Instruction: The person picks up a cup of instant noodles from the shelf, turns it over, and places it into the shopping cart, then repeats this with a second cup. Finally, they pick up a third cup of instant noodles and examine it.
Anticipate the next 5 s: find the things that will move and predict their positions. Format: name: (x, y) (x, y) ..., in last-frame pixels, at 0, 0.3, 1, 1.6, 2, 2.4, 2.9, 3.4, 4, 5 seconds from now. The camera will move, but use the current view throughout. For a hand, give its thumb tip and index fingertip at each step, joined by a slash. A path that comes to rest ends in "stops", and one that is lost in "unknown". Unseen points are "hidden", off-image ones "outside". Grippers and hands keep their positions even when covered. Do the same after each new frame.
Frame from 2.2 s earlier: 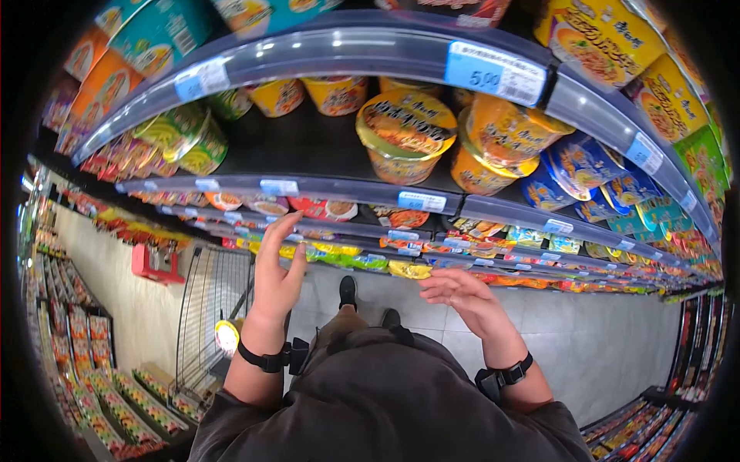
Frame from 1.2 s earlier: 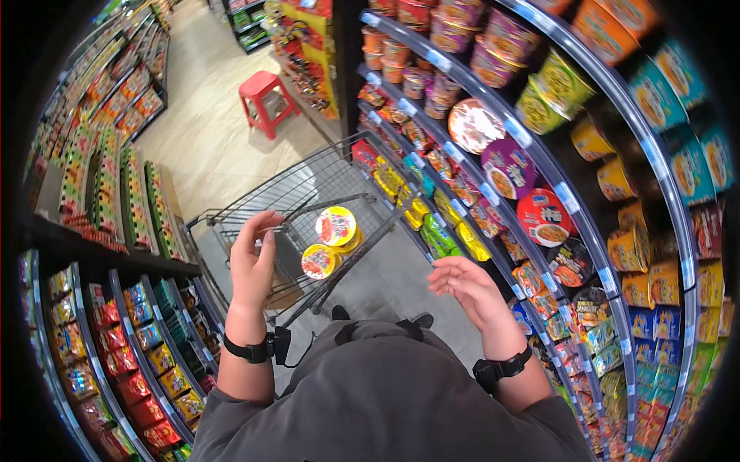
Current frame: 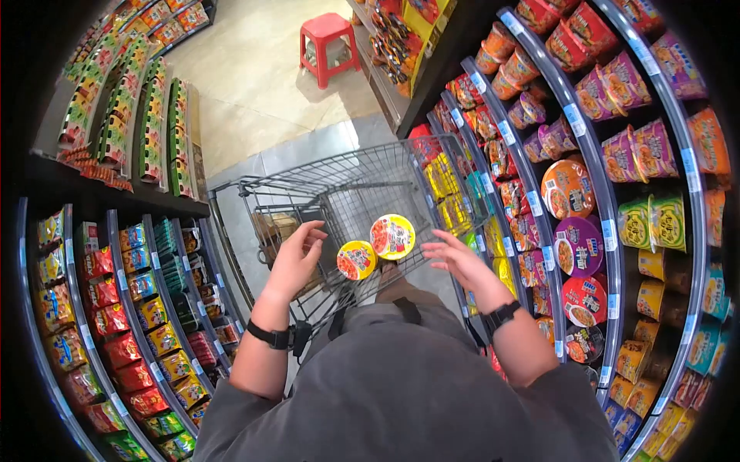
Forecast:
yellow instant noodle cup: (392, 237) (392, 237) (394, 234) (366, 234) (374, 289) (428, 319) (530, 353) (596, 369) (628, 353) (640, 285)
left hand: (319, 243)/(322, 225) (362, 235)/(360, 221) (372, 234)/(369, 224) (337, 247)/(335, 213) (330, 320)/(333, 262) (396, 349)/(419, 275) (507, 371)/(539, 316) (583, 378)/(611, 340) (616, 366)/(641, 328) (637, 285)/(647, 264)
right hand: (438, 247)/(431, 231) (423, 243)/(421, 236) (414, 238)/(411, 234) (398, 233)/(390, 224) (424, 292)/(410, 271) (466, 351)/(449, 331) (535, 389)/(534, 359) (587, 408)/(595, 379) (614, 397)/(627, 368) (638, 330)/(646, 305)

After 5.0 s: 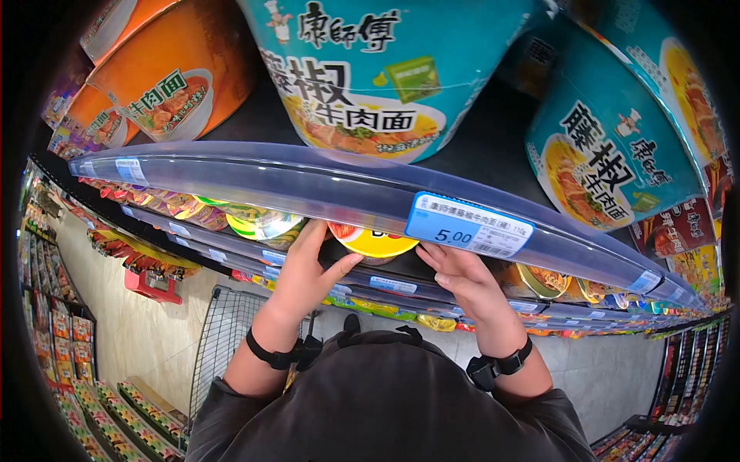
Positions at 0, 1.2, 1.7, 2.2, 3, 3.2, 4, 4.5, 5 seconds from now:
yellow instant noodle cup: (373, 240) (366, 222) stops
left hand: (357, 259)/(340, 217) (347, 357)/(331, 327) (320, 437)/(299, 421) outside outside outside (252, 428)/(249, 422) (269, 417)/(271, 415) (259, 425)/(262, 424)
right hand: (439, 285)/(427, 229) (495, 362)/(474, 343) (468, 394)/(449, 384) (355, 448)/(337, 440) outside outside (270, 409)/(272, 411) (275, 411)/(279, 409) (271, 421)/(274, 420)

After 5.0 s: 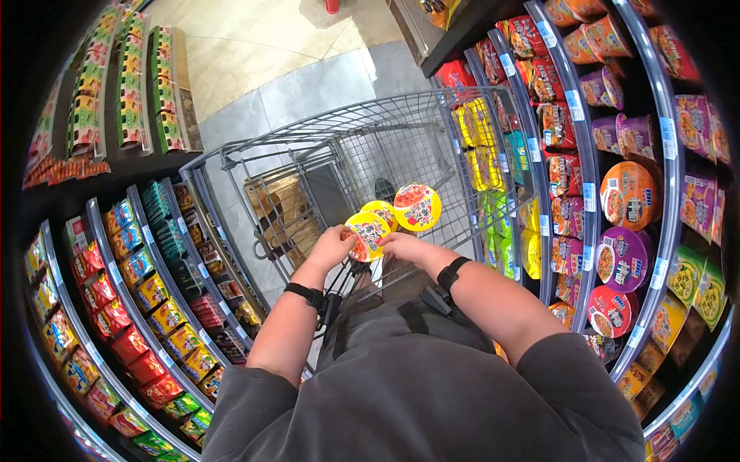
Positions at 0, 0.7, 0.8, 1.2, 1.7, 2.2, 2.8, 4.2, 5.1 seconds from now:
yellow instant noodle cup: (367, 236) (365, 344) (383, 383) (463, 424) (574, 426) (600, 410) (634, 385) (650, 356) (651, 355)
left hand: (355, 238)/(349, 234) (321, 395)/(315, 347) (339, 435)/(338, 412) (424, 446)/(444, 412) (546, 450)/(602, 398) (581, 432)/(623, 399) (611, 401)/(647, 375) (637, 364)/(663, 350) (604, 373)/(616, 368)
right hand: (380, 251)/(375, 247) (442, 338)/(429, 334) (467, 377)/(453, 374) (511, 454)/(501, 446) (560, 461)/(583, 434) (573, 438)/(596, 416) (599, 422)/(624, 402) (620, 397)/(639, 377) (583, 399)/(586, 389)

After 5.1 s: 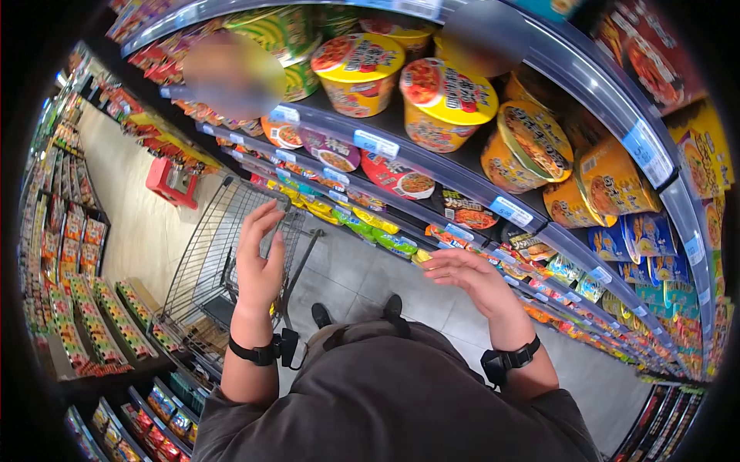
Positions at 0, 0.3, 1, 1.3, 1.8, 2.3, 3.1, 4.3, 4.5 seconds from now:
yellow instant noodle cup: (251, 278) (251, 278) (251, 278) (251, 278) (251, 278) (250, 277) (236, 284) (213, 307) (241, 294)
left hand: (279, 236)/(282, 215) (202, 276)/(198, 260) (155, 338)/(148, 327) (163, 341)/(158, 330) (185, 313)/(183, 305) (231, 296)/(232, 292) (210, 292)/(211, 284) (186, 345)/(167, 297) (213, 337)/(195, 271)
right hand: (451, 269)/(434, 256) (373, 267)/(361, 259) (196, 303)/(195, 300) (192, 304)/(193, 303) (211, 267)/(214, 268) (241, 268)/(251, 266) (234, 269)/(241, 273) (224, 287)/(220, 304) (263, 290)/(254, 293)

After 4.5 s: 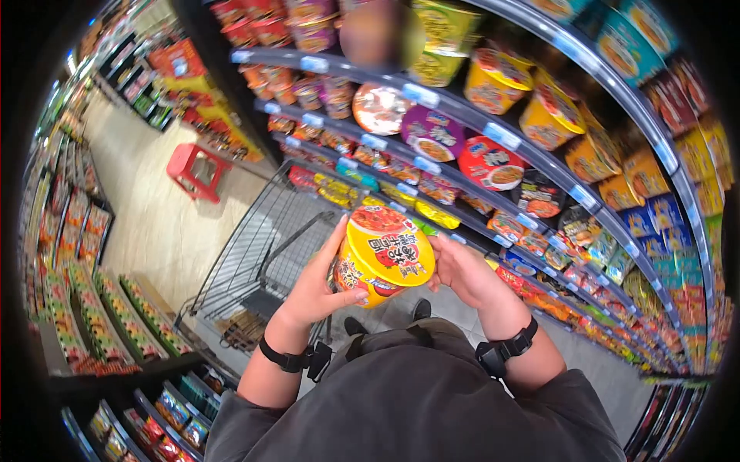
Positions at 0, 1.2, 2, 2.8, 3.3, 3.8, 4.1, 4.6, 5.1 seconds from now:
yellow instant noodle cup: (383, 255) (554, 133) (519, 59) (514, 56) stops
left hand: (370, 297)/(347, 220) (545, 171)/(513, 105) (509, 78)/(477, 32) (503, 71)/(491, 36) (502, 71)/(486, 32) (485, 77)/(475, 35) (469, 86)/(470, 55) (470, 88)/(471, 64) (473, 87)/(473, 61)
right hand: (440, 239)/(411, 249) (597, 213)/(584, 154) (568, 110)/(556, 75) (556, 98)/(545, 71) (562, 97)/(548, 68) (560, 95)/(553, 77) (549, 91)/(546, 77) (536, 92)/(537, 86) (542, 96)/(541, 80)

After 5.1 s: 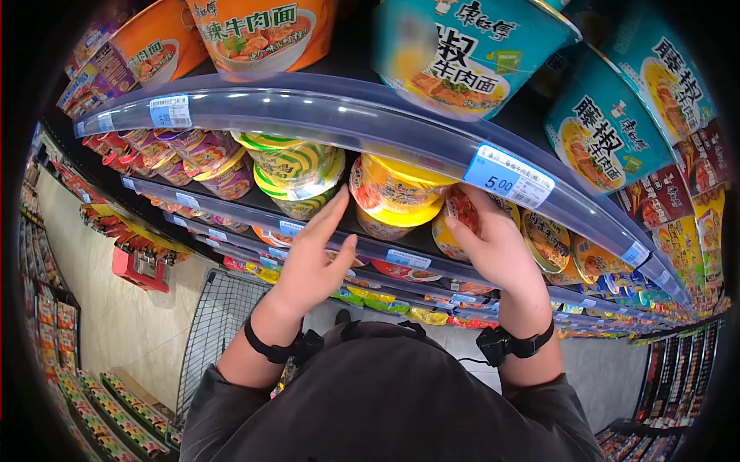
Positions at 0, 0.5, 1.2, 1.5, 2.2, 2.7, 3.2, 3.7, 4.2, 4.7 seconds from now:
yellow instant noodle cup: hidden hidden (273, 390) (273, 390) (273, 390) (273, 390) (273, 390) (272, 389) (259, 387) (248, 382)
left hand: (352, 238)/(347, 192) (334, 318)/(330, 282) (255, 449)/(235, 432) outside/(198, 459) outside (207, 456)/(198, 447) (253, 402)/(251, 398) (267, 394)/(266, 392) (257, 393)/(256, 390) (251, 392)/(250, 389)
right hand: (454, 221)/(454, 188) (529, 320)/(526, 291) (465, 382)/(448, 377) (381, 416)/(366, 410) (248, 447)/(245, 443) (230, 416)/(229, 417) (263, 391)/(268, 392) (276, 387)/(281, 388) (264, 396)/(267, 397) (250, 382)/(252, 382)

